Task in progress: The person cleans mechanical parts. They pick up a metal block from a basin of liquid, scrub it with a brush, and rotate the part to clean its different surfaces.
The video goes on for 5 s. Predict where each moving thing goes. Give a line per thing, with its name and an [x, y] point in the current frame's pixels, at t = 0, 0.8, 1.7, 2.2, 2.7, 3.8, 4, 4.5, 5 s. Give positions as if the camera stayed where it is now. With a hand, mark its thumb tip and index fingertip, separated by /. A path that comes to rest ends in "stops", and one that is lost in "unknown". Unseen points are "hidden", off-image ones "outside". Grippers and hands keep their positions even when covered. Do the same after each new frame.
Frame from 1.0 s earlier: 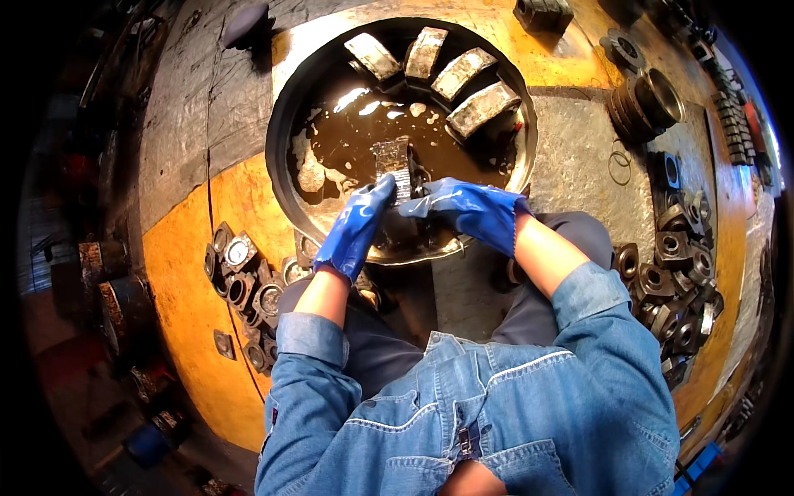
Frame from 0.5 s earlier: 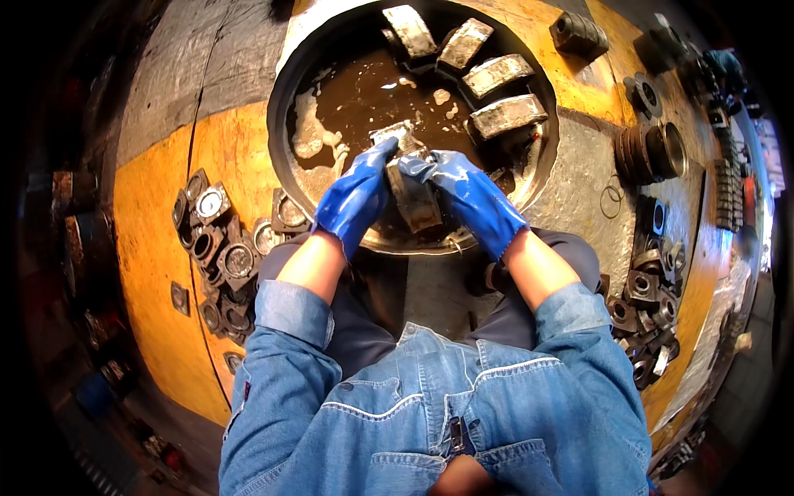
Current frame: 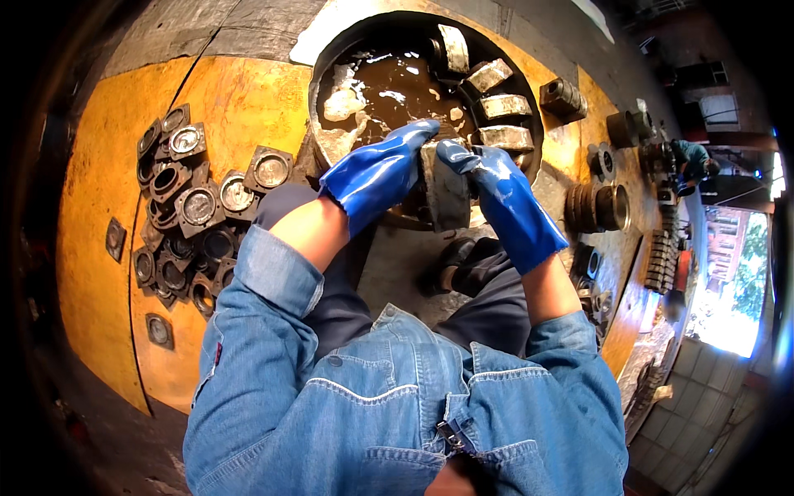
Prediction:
curved metal block: [447, 186] [442, 203] [447, 199] [444, 199] stops
left hand: [427, 126]/[439, 122] [439, 154]/[450, 140] [442, 158]/[452, 143] [434, 175]/[439, 140] [424, 167]/[444, 139] [432, 174]/[447, 152] [423, 173]/[438, 146] [432, 177]/[439, 144] [434, 174]/[438, 139]
right hand: [457, 149]/[460, 175] [446, 180]/[448, 190] [455, 173]/[461, 180] [456, 168]/[457, 178] [447, 170]/[453, 176] [449, 166]/[450, 173] [445, 178]/[449, 172] [450, 167]/[449, 172] [444, 165]/[447, 172]

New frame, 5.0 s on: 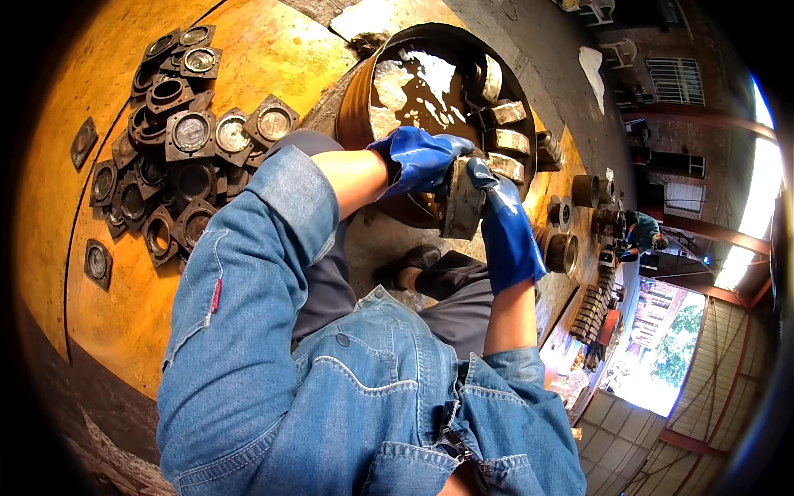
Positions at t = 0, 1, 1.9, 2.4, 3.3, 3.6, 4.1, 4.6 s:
left hand: [460, 177]/[470, 150] [460, 176]/[466, 151] [461, 168]/[468, 154] [474, 159]/[484, 166] [476, 169]/[482, 160] [471, 177]/[478, 158] stops

